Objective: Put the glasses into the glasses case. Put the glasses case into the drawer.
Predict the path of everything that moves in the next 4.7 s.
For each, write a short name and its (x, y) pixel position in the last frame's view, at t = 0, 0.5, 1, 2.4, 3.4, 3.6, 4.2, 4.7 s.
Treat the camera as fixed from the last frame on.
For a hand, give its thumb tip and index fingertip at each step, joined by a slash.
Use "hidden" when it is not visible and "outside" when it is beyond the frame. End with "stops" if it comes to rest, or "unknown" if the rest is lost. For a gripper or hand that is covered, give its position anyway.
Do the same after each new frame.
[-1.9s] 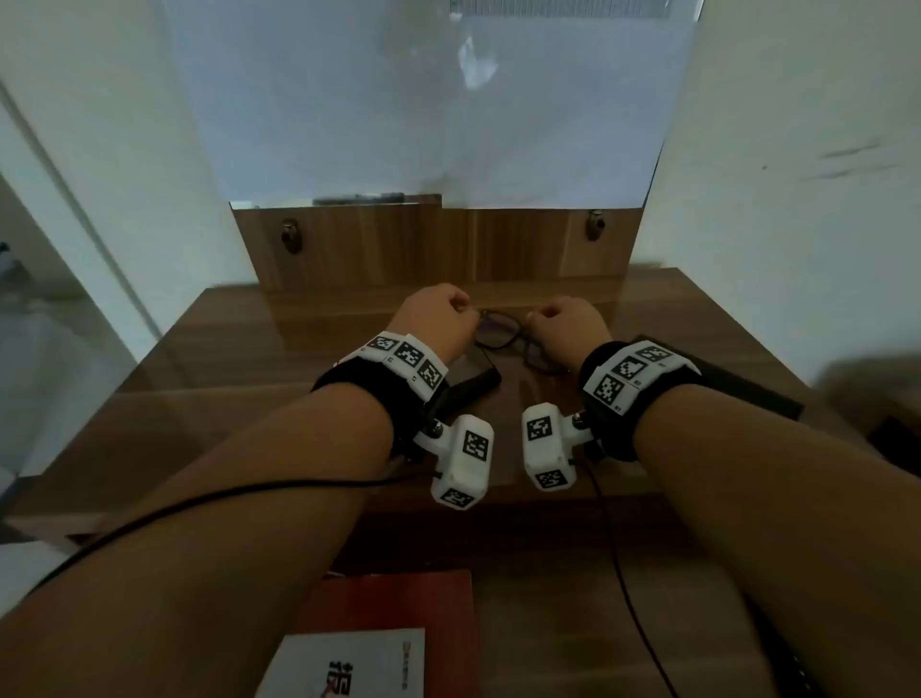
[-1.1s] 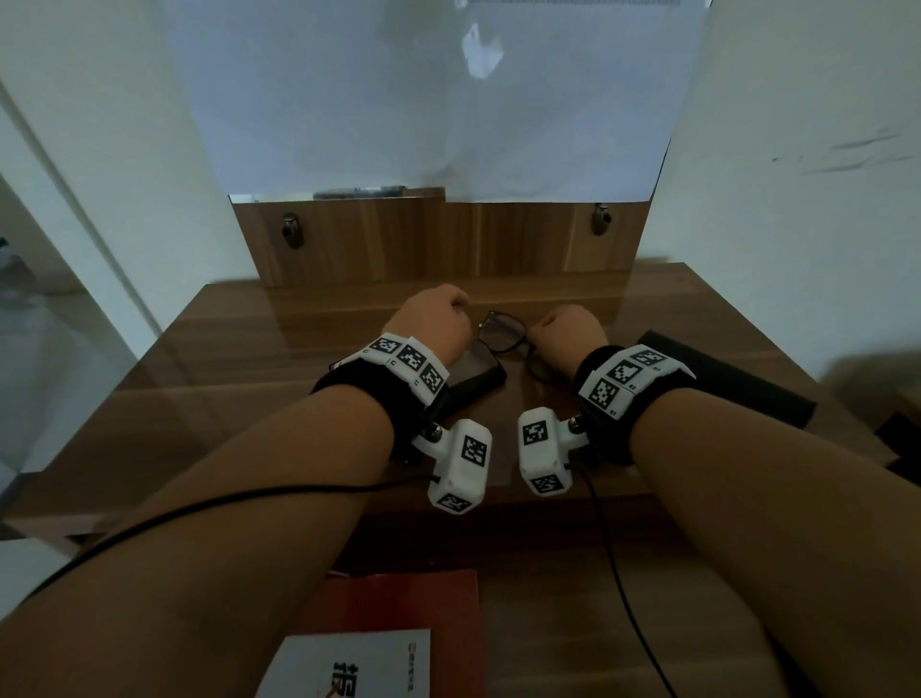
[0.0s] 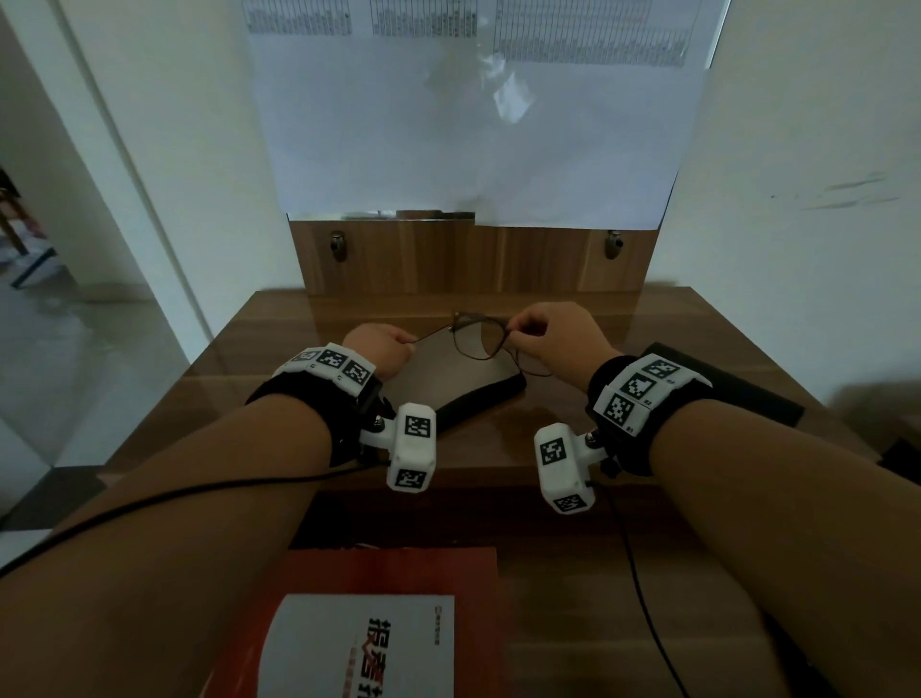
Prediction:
dark-framed glasses: (504, 341) (440, 378) (433, 394) hidden hidden hidden hidden hidden
black folding glasses case: (455, 380) (462, 385) (459, 390) (484, 398) (495, 394) (496, 394) (494, 401) (570, 436)
left hand: (412, 343)/(415, 342) (423, 341)/(433, 341) (433, 337)/(443, 340) (463, 384)/(462, 373) (468, 416)/(466, 392) (474, 417)/(467, 396) (480, 429)/(453, 374) (543, 464)/(527, 397)
right hand: (509, 333)/(506, 333) (480, 365)/(471, 359) (475, 384)/(466, 381) (529, 364)/(526, 355) (536, 397)/(535, 377) (534, 398)/(535, 378) (528, 383)/(544, 362) (591, 377)/(598, 385)

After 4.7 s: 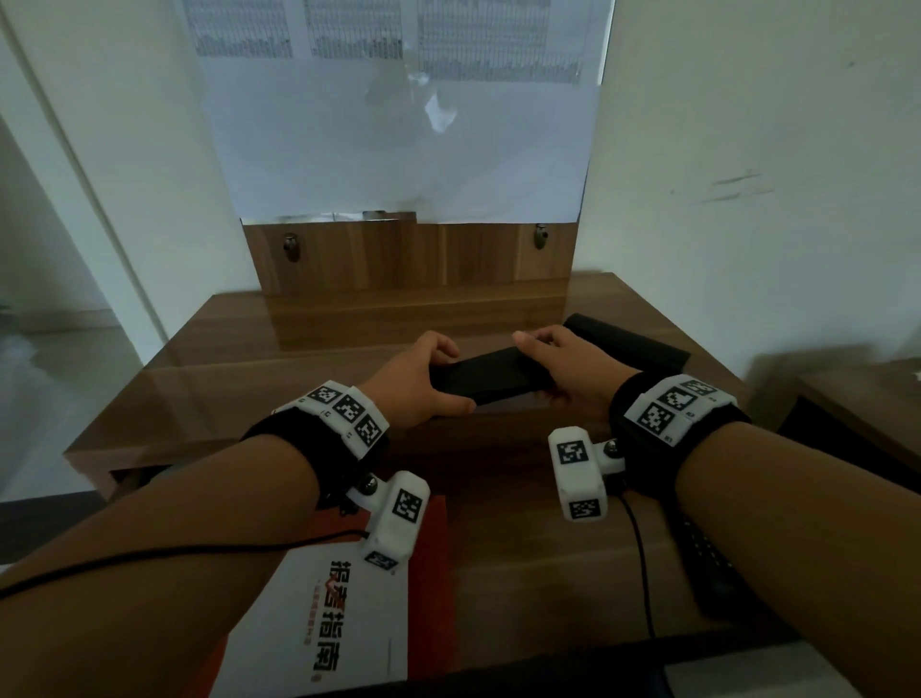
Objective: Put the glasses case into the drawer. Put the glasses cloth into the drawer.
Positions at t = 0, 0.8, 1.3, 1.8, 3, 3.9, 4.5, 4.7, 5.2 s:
black folding glasses case: (491, 376) (557, 491) (547, 486) stops
long black case (glasses cloth): (627, 344) (627, 344) (627, 344) (627, 344) (627, 342) (635, 341) (618, 350) (606, 364) (599, 453)
left hand: (474, 406)/(460, 355) (521, 475)/(502, 503) (510, 472)/(488, 470) (508, 472)/(488, 481) (601, 358)/(588, 363) (591, 313)/(566, 329) (574, 324)/(543, 342) (548, 338)/(539, 361) (529, 418)/(506, 447)
right hand: (510, 332)/(521, 344) (587, 451)/(596, 469) (580, 466)/(589, 478) (569, 460)/(580, 473) (645, 357)/(640, 361) (659, 350)/(673, 349) (652, 343)/(653, 349) (641, 361)/(644, 364) (628, 435)/(633, 438)

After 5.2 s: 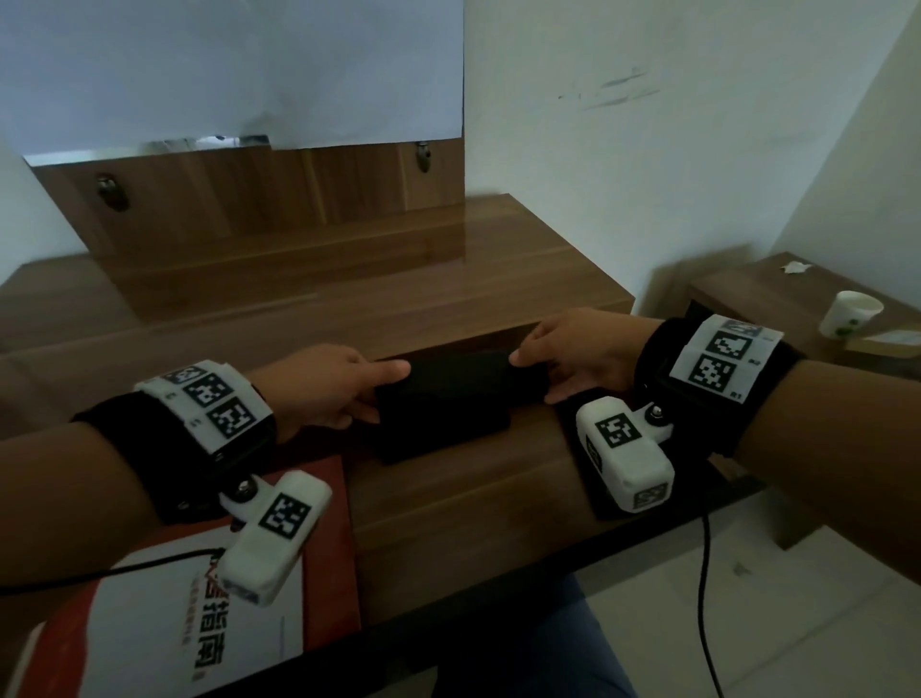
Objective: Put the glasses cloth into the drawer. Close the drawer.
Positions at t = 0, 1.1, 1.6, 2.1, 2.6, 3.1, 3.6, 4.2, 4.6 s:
long black case (glasses cloth): (458, 389) (432, 506) (391, 599) (391, 599) (391, 599) (391, 599) hidden hidden hidden
wooden drawer with black front: (389, 511) (389, 511) (389, 511) (389, 511) (367, 543) (360, 532) (344, 498) (336, 472) (332, 456)
left hand: (407, 360)/(390, 393) (401, 484)/(382, 492) (392, 472)/(377, 479) (414, 548)/(417, 547) (419, 626)/(433, 606) (412, 583)/(424, 562) (405, 509)/(398, 495) (393, 434)/(395, 450) (371, 432)/(393, 450)
right hand: (512, 362)/(518, 364) (480, 449)/(499, 455) (442, 463)/(459, 434) (409, 529)/(422, 531) (450, 631)/(422, 581) (433, 581)/(415, 548) (407, 511)/(408, 476) (391, 450)/(426, 440) (392, 427)/(417, 450)

